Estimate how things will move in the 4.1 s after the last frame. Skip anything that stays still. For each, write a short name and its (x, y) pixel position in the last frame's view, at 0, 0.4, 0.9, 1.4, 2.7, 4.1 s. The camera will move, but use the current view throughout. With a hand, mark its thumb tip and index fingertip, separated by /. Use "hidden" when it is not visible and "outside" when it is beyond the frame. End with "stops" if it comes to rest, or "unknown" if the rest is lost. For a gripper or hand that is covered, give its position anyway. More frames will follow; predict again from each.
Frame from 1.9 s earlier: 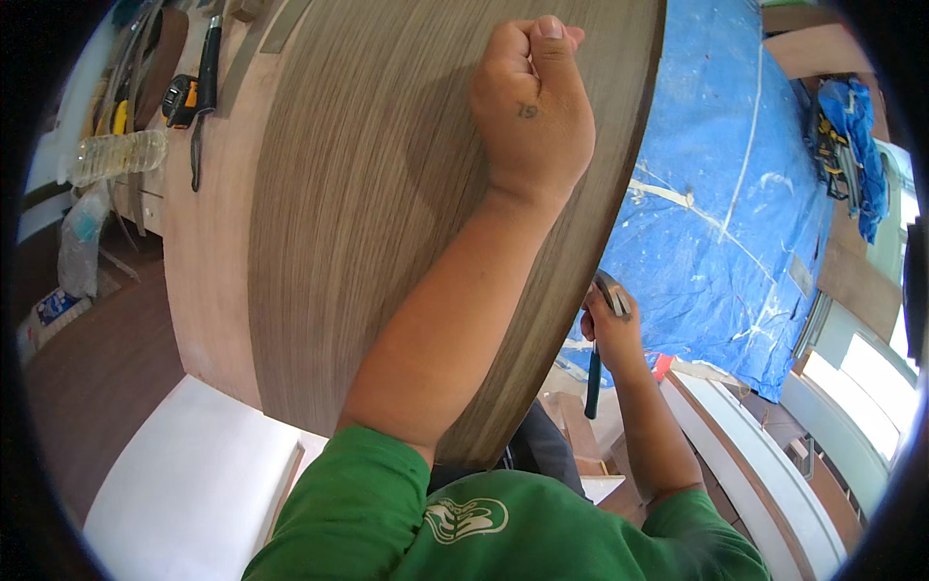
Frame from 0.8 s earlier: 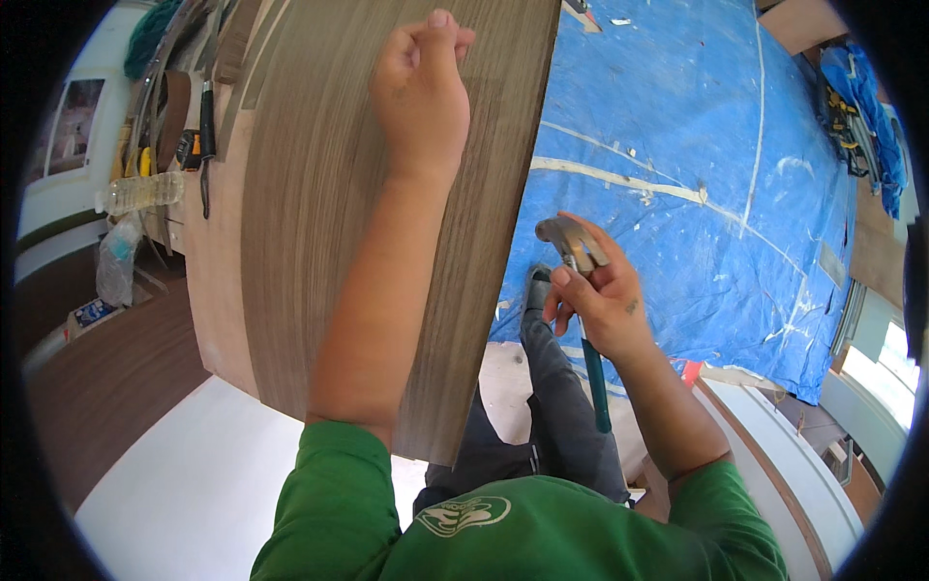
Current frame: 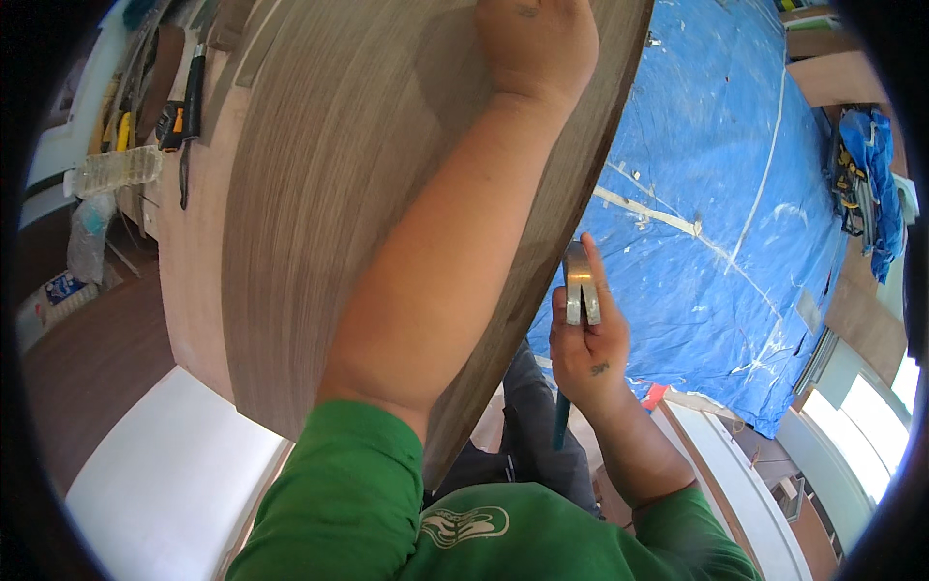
claw hammer with teal handle: (573, 331) (594, 308) (611, 280) (590, 295) (539, 282) (625, 228)
right hand: (562, 293)/(585, 237) (581, 278)/(600, 213) (599, 233)/(615, 178) (596, 235)/(594, 200) (538, 284)/(569, 212) (614, 152)/(606, 131)

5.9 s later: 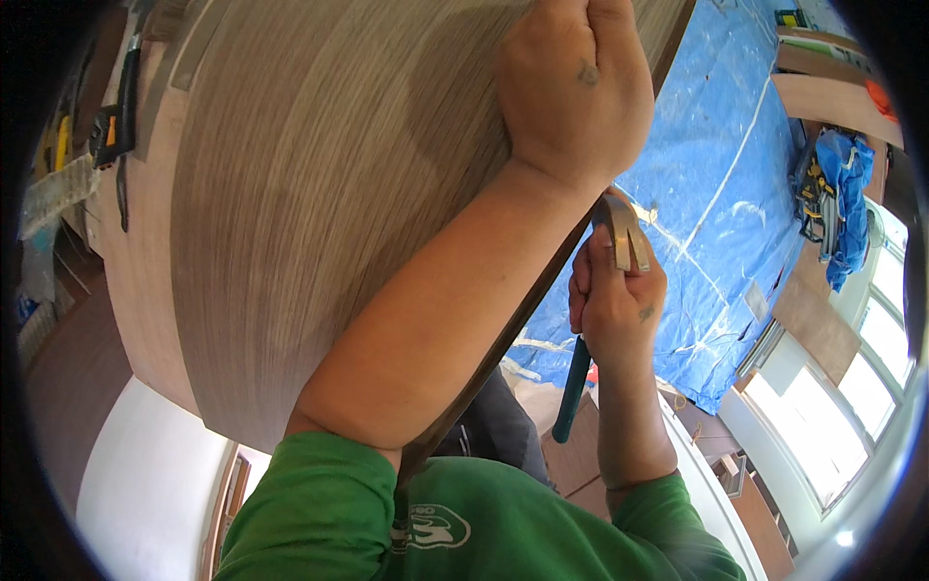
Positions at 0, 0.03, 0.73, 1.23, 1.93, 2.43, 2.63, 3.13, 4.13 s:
claw hammer with teal handle: (598, 305) (597, 309) (560, 358) (541, 385) (570, 341) (583, 310) (577, 318) (539, 335) (507, 377)
left hand: outside outside/(618, 2) outside outside outside/(615, 3) outside outside outside outside
right hand: (599, 224)/(596, 192) (597, 230)/(593, 197) (551, 307)/(557, 259) (531, 343)/(539, 291) (563, 285)/(569, 238) (584, 229)/(577, 197) (593, 231)/(569, 217) (535, 296)/(543, 247) (488, 313)/(485, 335)

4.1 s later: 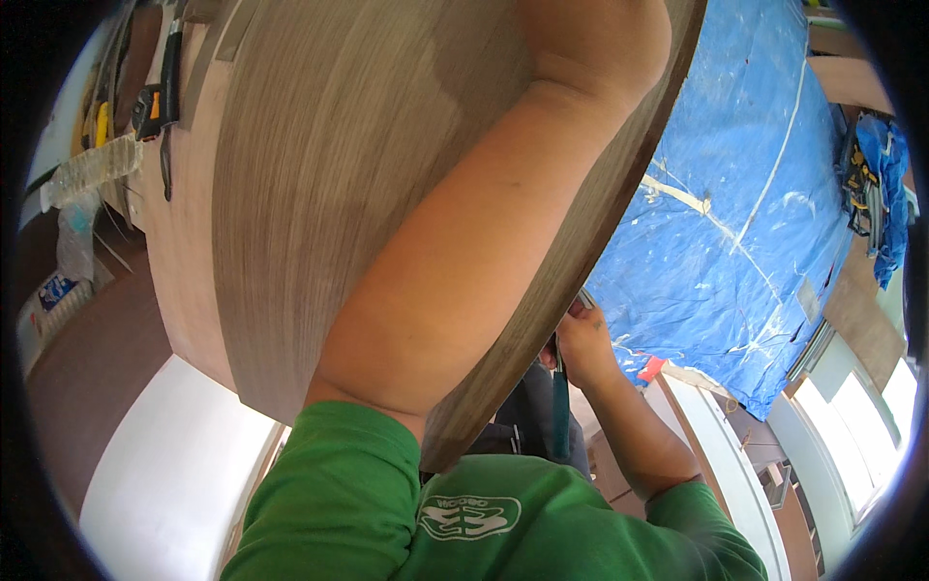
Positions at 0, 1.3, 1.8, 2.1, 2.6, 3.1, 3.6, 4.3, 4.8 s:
claw hammer with teal handle: (563, 363) (646, 246) (708, 198) (746, 119) (748, 74) (746, 83) (747, 84) (732, 87) (779, 89)
right hand: (544, 294)/(540, 318) (655, 182)/(639, 178) (719, 121)/(694, 120) (742, 22)/(726, 34) outside outside outside/(710, 8) outside/(711, 6) (801, 60)/(754, 52)

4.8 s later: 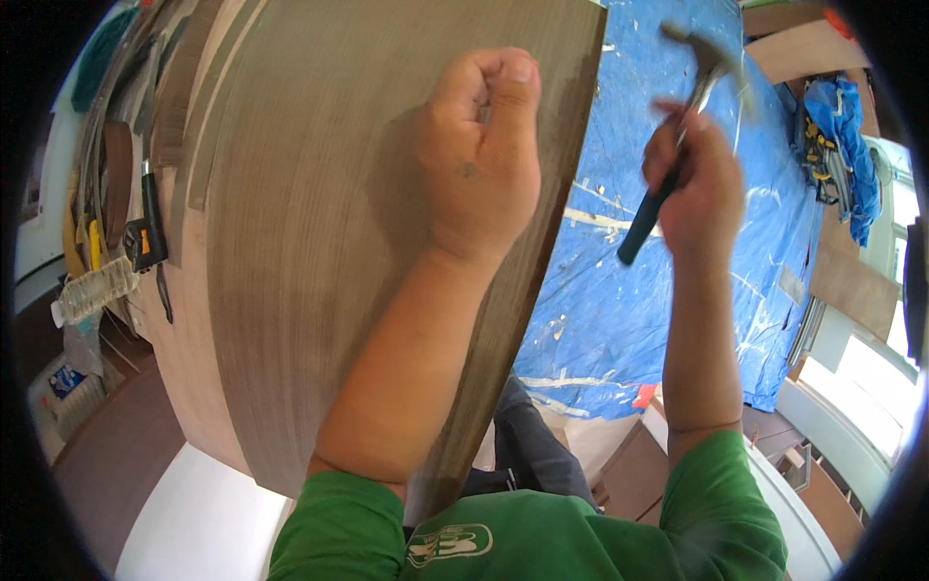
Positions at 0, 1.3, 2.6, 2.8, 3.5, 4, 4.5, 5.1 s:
claw hammer with teal handle: (679, 145) (614, 67) (559, 304) (591, 259) (626, 75) (623, 65) (629, 69) (591, 244)
left hand: (516, 67)/(530, 69) (506, 67)/(516, 57) (382, 77)/(437, 44) (357, 94)/(401, 58) (378, 85)/(426, 57) (386, 80)/(428, 52) (395, 74)/(441, 48) (387, 71)/(437, 44)
right hand: (701, 104)/(651, 112) (631, 55)/(577, 90) (554, 299)/(521, 321) (581, 255)/(551, 220) (639, 80)/(585, 76) (633, 68)/(581, 74) (633, 81)/(582, 80) (570, 246)/(558, 219)

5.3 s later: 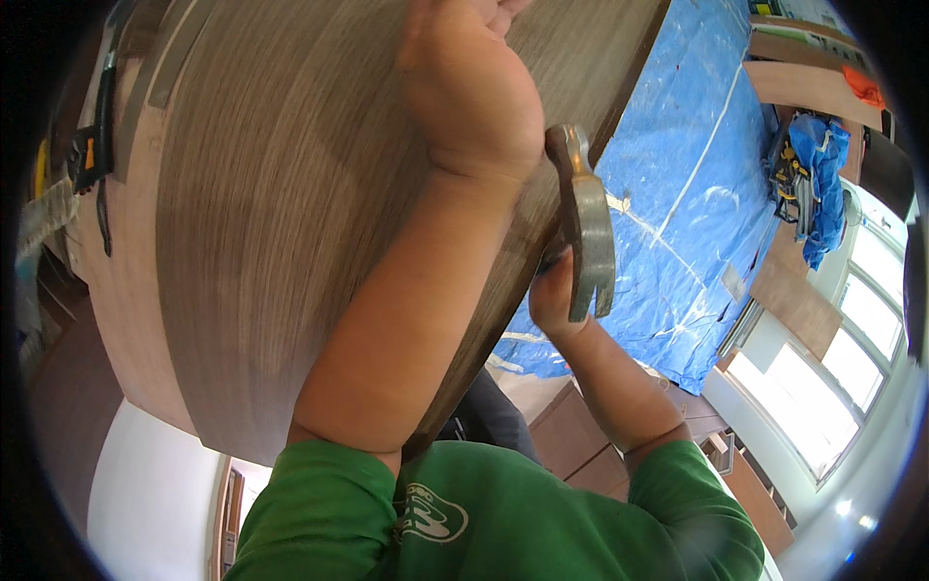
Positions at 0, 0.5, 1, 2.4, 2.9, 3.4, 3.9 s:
claw hammer with teal handle: (566, 244) (644, 110) (548, 249) (562, 334) (557, 335) (586, 285) (587, 303)
right hand: (549, 233)/(524, 221) (647, 112)/(592, 88) (527, 261)/(505, 231) (590, 296)/(562, 315) (580, 302)/(551, 325) (608, 241)/(583, 266) (610, 259)/(582, 282)

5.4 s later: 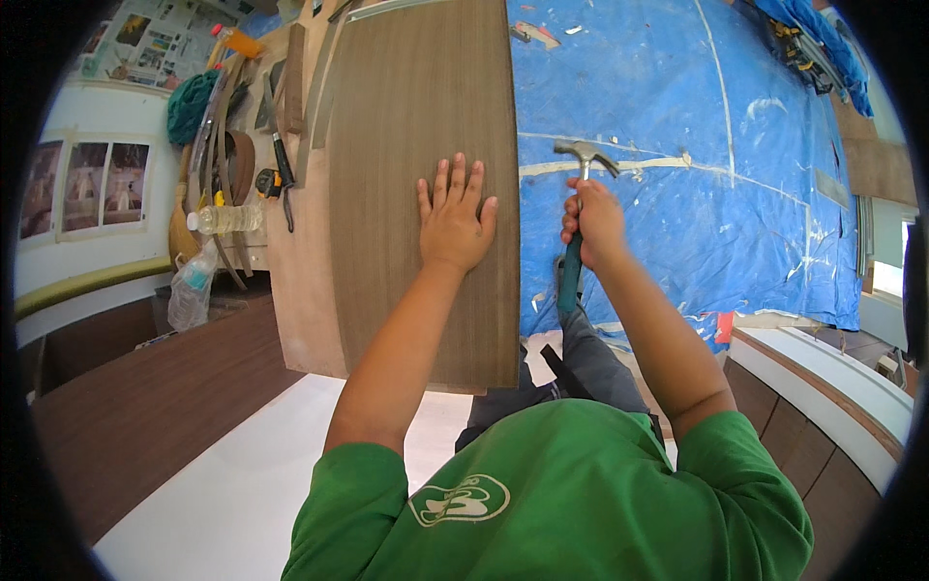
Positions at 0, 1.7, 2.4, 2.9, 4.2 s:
claw hammer with teal handle: (578, 218) (585, 249) (553, 204) (505, 232) (502, 259)
left hand: (492, 200)/(477, 164) (501, 203)/(486, 165) (487, 202)/(472, 164) (467, 213)/(451, 170) (476, 212)/(450, 171)
right hand: (579, 182)/(568, 184) (582, 205)/(568, 213) (558, 198)/(546, 231) (511, 220)/(511, 238) (509, 254)/(516, 254)

